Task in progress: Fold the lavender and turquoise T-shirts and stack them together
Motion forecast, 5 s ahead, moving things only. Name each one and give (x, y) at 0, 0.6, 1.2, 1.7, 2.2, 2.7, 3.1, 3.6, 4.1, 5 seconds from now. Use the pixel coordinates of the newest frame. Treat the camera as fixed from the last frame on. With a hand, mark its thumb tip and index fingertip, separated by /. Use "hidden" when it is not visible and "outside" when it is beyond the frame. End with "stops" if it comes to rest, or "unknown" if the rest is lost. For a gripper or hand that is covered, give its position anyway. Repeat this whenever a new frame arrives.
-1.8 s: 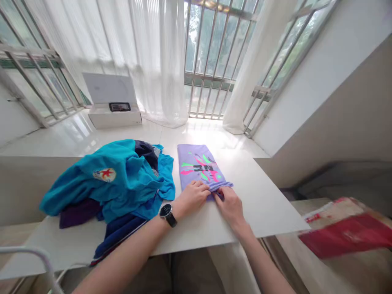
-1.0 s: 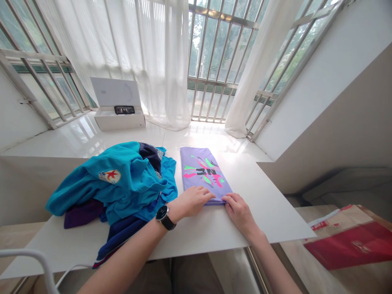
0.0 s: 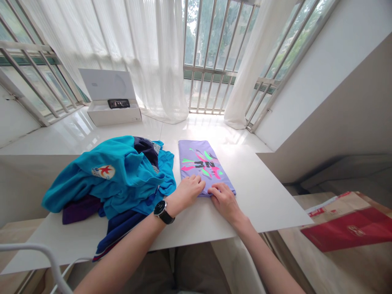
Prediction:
lavender T-shirt with neon print: (203, 166) (202, 166) (203, 167) (203, 167) (203, 171) (205, 177) (204, 178) (209, 182) (215, 184) (216, 178)
left hand: (196, 188)/(201, 190) (192, 196)/(197, 197) (206, 191)/(207, 178) (205, 191)/(204, 178) (208, 197)/(207, 182) (204, 173)/(202, 168) (200, 170)/(197, 159) (212, 185)/(197, 171) (200, 174)/(194, 162) (191, 168)/(184, 159)
right hand: (215, 192)/(207, 193) (218, 197)/(209, 195) (215, 200)/(210, 197) (203, 178)/(203, 169) (206, 185)/(211, 172) (211, 191)/(218, 178) (212, 192)/(219, 178) (230, 187)/(223, 174) (229, 184)/(240, 174) (231, 167)/(239, 164)

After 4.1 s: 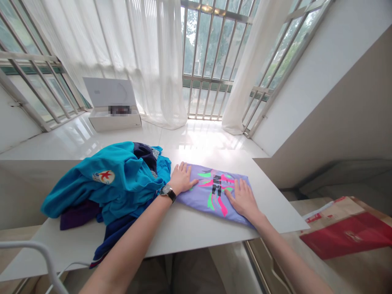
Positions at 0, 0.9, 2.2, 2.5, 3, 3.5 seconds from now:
lavender T-shirt with neon print: (213, 189) (214, 184) (209, 182) (209, 185) (212, 184) (207, 182)
left hand: (198, 180)/(193, 167) (190, 173)/(183, 164) (200, 193)/(200, 186) (216, 212)/(205, 202) (213, 224)/(217, 199) (215, 221)/(215, 198)
right hand: (226, 190)/(237, 180) (229, 173)/(237, 170) (219, 174)/(223, 173) (222, 172)/(229, 174) (219, 166)/(219, 159) (223, 164)/(224, 159)

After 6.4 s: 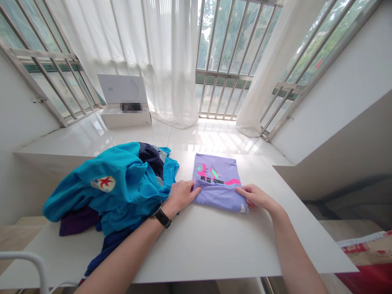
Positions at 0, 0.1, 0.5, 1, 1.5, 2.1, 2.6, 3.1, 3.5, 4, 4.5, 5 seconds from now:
left hand: (199, 188)/(191, 193) (199, 188)/(191, 192) (199, 189)/(199, 177) (200, 190)/(202, 182) (201, 189)/(205, 186) (202, 188)/(204, 186) (203, 190)/(205, 186) (201, 187)/(201, 188) (200, 184)/(201, 186) (203, 186)/(204, 184) (208, 188)/(208, 183) (205, 185)/(207, 183)
right hand: (233, 189)/(246, 200) (233, 190)/(246, 198) (235, 195)/(236, 192) (231, 193)/(229, 193) (231, 191)/(236, 193) stops

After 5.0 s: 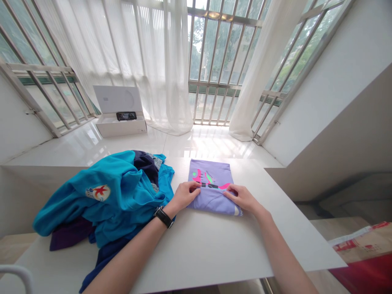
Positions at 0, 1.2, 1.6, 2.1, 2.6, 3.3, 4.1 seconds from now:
left hand: (199, 190)/(202, 187) (213, 208)/(215, 194) (213, 209)/(214, 194) (212, 209)/(215, 194) (212, 209)/(214, 194) (212, 208)/(214, 195) (205, 192)/(201, 193)
right hand: (224, 192)/(231, 197) (228, 189)/(231, 195) (225, 194)/(232, 198) (226, 195)/(233, 194) (227, 191)/(228, 193) (228, 190)/(233, 198) (211, 205)/(222, 215)

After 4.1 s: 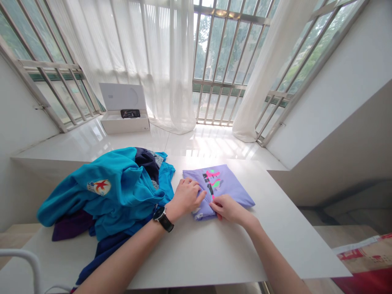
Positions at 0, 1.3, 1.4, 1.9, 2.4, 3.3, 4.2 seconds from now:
lavender T-shirt with neon print: (214, 189) (218, 191) (215, 192) (208, 196) (208, 192) stops
left hand: (205, 192)/(201, 193) (201, 192)/(198, 191) (194, 187)/(194, 187) (189, 184)/(192, 185) (194, 191)/(195, 184) (194, 210)/(195, 210) (194, 198)/(190, 200)
right hand: (211, 204)/(222, 216) (226, 189)/(227, 197) (221, 191)/(225, 203) (210, 209)/(208, 208) (205, 209)/(201, 201) (202, 202)/(201, 200) (217, 193)/(221, 198)

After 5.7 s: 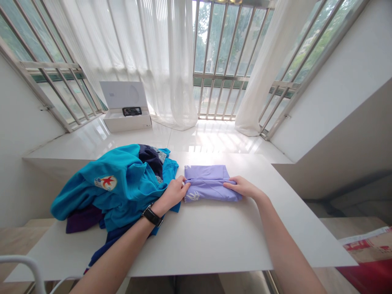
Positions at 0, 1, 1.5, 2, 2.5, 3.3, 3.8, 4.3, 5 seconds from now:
left hand: (190, 183)/(189, 186) (205, 198)/(206, 186) (200, 190)/(204, 185) (191, 182)/(192, 181) (192, 182)/(192, 184) (194, 180)/(194, 184) (192, 179)/(191, 172) (193, 181)/(196, 173) (195, 182)/(196, 176)
right hand: (223, 184)/(233, 190) (224, 181)/(235, 189) (207, 183)/(208, 178) (207, 183)/(206, 181) (206, 182)/(204, 178) (206, 178)/(208, 179) (206, 178)/(209, 180) (206, 179)/(209, 180) (207, 179)/(208, 176)

